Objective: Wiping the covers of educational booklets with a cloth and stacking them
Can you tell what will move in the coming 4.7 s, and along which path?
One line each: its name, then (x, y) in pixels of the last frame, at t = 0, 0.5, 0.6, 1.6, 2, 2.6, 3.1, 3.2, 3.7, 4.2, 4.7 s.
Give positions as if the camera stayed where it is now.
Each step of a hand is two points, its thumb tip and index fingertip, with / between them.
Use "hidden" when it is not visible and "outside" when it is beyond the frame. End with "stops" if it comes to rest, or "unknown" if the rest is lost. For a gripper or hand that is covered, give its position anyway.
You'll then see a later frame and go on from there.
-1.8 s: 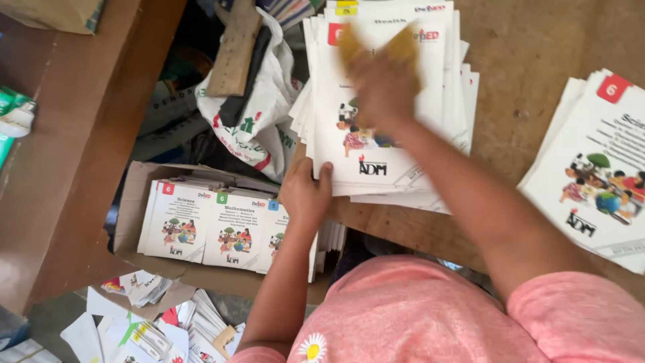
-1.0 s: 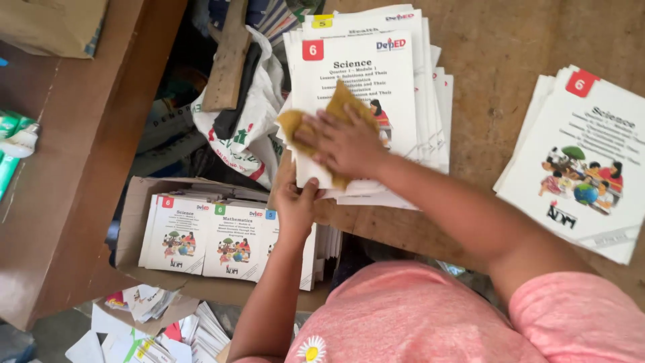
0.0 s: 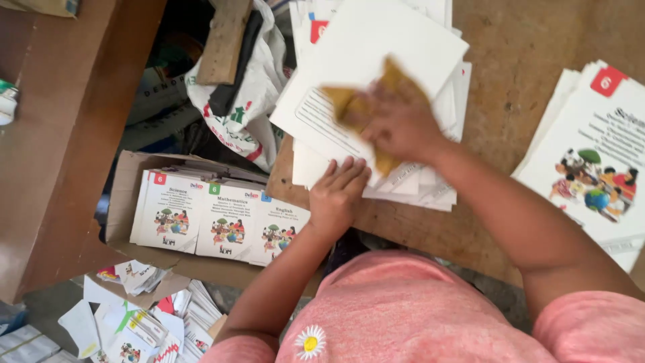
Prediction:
mustard yellow cloth: (379, 109) (312, 89) (349, 27) (416, 53) (404, 45) (417, 77) (417, 77) (417, 77) (321, 125) (308, 91) (323, 54)
Science 6 booklet: (369, 89) (369, 80) (370, 89) (363, 80) (239, 86) (547, 133) (604, 161) (619, 162) (590, 160) stops
Science 6 booklet: (314, 161) (314, 161) (314, 161) (314, 161) (314, 161) (314, 161) (314, 161) (314, 161) (358, 98) (359, 85) (360, 85)
left hand: (360, 175)/(366, 171) (364, 176)/(368, 172) (364, 175)/(367, 170) (356, 171)/(359, 164) (160, 110)/(159, 139) (464, 177)/(455, 142) (457, 184)/(448, 193) (377, 169)/(360, 176) (304, 165)/(288, 157) (304, 158)/(294, 156) (306, 154)/(294, 153)
right hand: (367, 127)/(350, 113) (309, 109)/(313, 102) (338, 45)/(339, 48) (399, 71)/(387, 48) (410, 45)/(416, 11) (589, 183)/(643, 162) (630, 188)/outside (554, 149)/(594, 117) (312, 165)/(312, 149) (297, 127)/(284, 95) (314, 79)/(304, 78)

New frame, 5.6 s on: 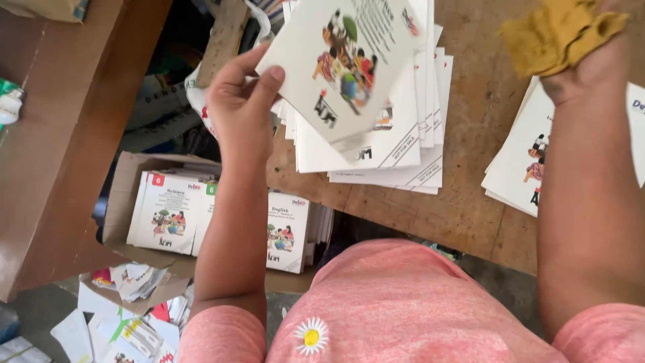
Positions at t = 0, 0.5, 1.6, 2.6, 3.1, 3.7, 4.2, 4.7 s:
mustard yellow cloth: (559, 35) (365, 95) (411, 11) outside (383, 107) (395, 94) (395, 94) (327, 100)
Science 6 booklet: (343, 66) (378, 70) (366, 83) (365, 79) (301, 83) (584, 143) (609, 149) (579, 148)
Science 6 booklet: (378, 126) (378, 126) (378, 126) (378, 126) (378, 126) (378, 126) (378, 126) (352, 88)
left hand: (284, 75)/(273, 54) (359, 159)/(364, 156) (355, 161)/(360, 160) (353, 157)/(357, 156) (214, 82)/(209, 93) (474, 170)/(480, 145) (416, 178)/(420, 169) (308, 161)/(295, 157)
right hand: (534, 46)/(530, 38) (358, 121)/(348, 109) (396, 41)/(394, 17) outside (413, 71)/(409, 54) (630, 169)/outside (568, 126)/(609, 96) (326, 128)/(319, 115)

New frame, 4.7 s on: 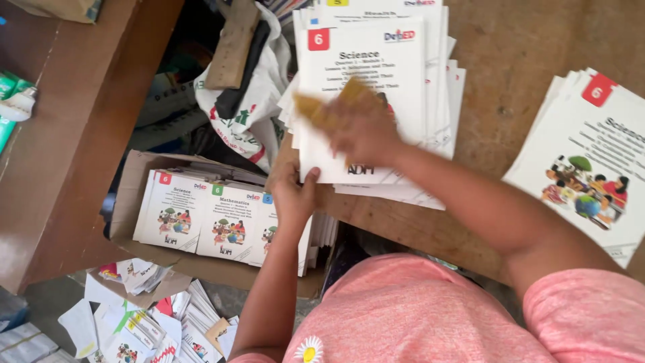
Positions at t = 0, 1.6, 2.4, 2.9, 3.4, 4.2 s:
mustard yellow cloth: (338, 111) (412, 27) (416, 75) (518, 64) (361, 73) (426, 68)
Science 6 booklet: (363, 101) (375, 98) (380, 104) (386, 93) (375, 90) (376, 100)
left hand: (316, 171)/(303, 166) (322, 163)/(311, 142) (315, 156)/(305, 137) (377, 163)/(378, 162) (361, 178)/(371, 182) (366, 188)/(371, 186)
right hand: (335, 139)/(328, 125) (386, 65)/(388, 34) (406, 106)/(398, 99) (525, 73)/(509, 79) (357, 112)/(349, 70) (419, 96)/(411, 94)

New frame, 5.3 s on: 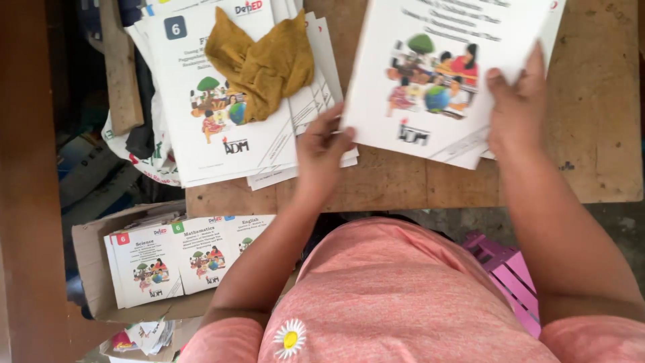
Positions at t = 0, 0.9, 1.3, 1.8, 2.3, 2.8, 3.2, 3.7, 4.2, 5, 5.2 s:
mustard yellow cloth: (260, 65) (240, 71) (233, 24) (207, 12) (377, 5) (320, 2) outside outside outside (224, 54) outside
Filipino 6 booklet: (222, 89) (247, 89) (265, 75) (261, 71) (244, 75) (193, 29) (242, 61) (253, 73) (253, 73) (258, 70) (252, 70)
left hand: (349, 132)/(342, 107) (214, 174)/(197, 172) (215, 153)/(213, 153) (215, 152)/(215, 154) (187, 154)/(185, 164) (187, 118)/(189, 114) (257, 152)/(257, 154) (258, 154)/(255, 158) (253, 154)/(253, 163) (246, 160)/(248, 169) (245, 160)/(241, 169)
right hand: (486, 71)/(516, 37) (223, 131)/(201, 100) (208, 71)/(196, 57) (193, 59)/(177, 27) outside unknown

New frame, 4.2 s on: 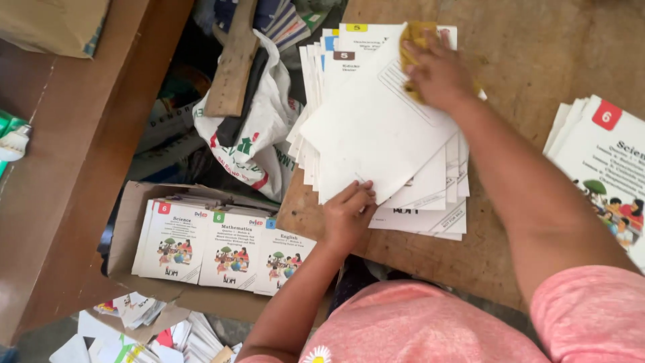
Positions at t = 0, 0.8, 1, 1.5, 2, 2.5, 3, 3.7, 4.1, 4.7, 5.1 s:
mustard yellow cloth: (423, 55) (379, 98) (468, 47) (422, 129) (451, 139) (451, 139) (386, 152) (363, 63) (361, 154) (360, 170) (424, 120)
Filipino 6 booklet: (385, 119) (395, 119) (389, 118) (298, 130) (588, 189) (623, 203) (608, 200) stops
Edukasyon sa Pagpapakatao 5 booklet: (345, 69) (345, 69) (345, 69) (345, 69) (345, 69) (345, 69) (375, 122) (379, 124) (380, 128) (384, 134) (383, 136)
left hand: (374, 197)/(373, 205) (370, 202)/(369, 211) (370, 201)/(364, 209) (207, 181)/(211, 186) (497, 220)/(492, 189) (484, 228)/(479, 228) (328, 194)/(307, 178) (323, 190)/(316, 195) (322, 190)/(315, 202) (308, 179)/(317, 174) (337, 194)/(314, 166)
right hand: (406, 79)/(401, 58) (368, 136)/(354, 116) (464, 57)/(454, 49) (422, 122)/(420, 97) (642, 219)/outside (644, 211)/outside (347, 187)/(337, 145) (339, 78)/(334, 76) (349, 171)/(341, 149) (325, 178)/(322, 150) (412, 126)/(412, 125)

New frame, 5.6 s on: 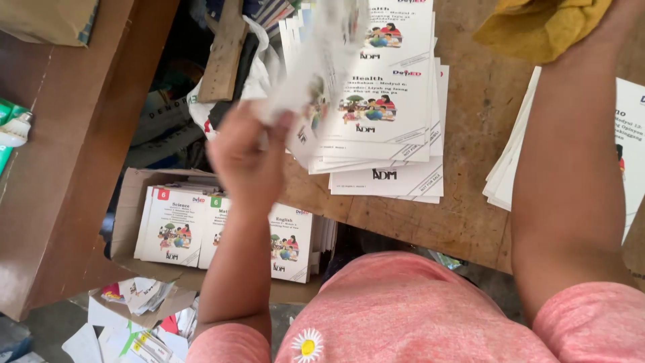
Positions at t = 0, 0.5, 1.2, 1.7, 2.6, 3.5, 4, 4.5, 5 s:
mustard yellow cloth: (539, 25) (403, 41) (343, 126) (434, 56) (416, 89) (363, 108) (313, 102) (319, 103) (508, 41)
Edukasyon sa Pagpapakatao 5 booklet: (317, 71) (360, 93) (372, 95) (310, 120) (607, 150) (577, 149) stops
Health 5 booklet: (378, 76) (378, 76) (378, 76) (378, 76) (378, 76) (365, 74) (338, 61) (347, 69) (368, 64)
left hand: (288, 121)/(288, 126) (367, 175)/(374, 174) (369, 176)/(361, 179) (248, 152)/(240, 150) (501, 198)/(491, 163) (313, 144)/(300, 138) (309, 152)/(299, 160) (311, 153)/(298, 161) (311, 132)/(307, 118)
right hand: (500, 13)/(489, 35) (379, 74)/(382, 66) (328, 131)/(323, 109) (432, 49)/(436, 40) outside (332, 124)/(332, 83) (281, 116)/(274, 84) (290, 117)/(281, 82) (514, 22)/(507, 24)

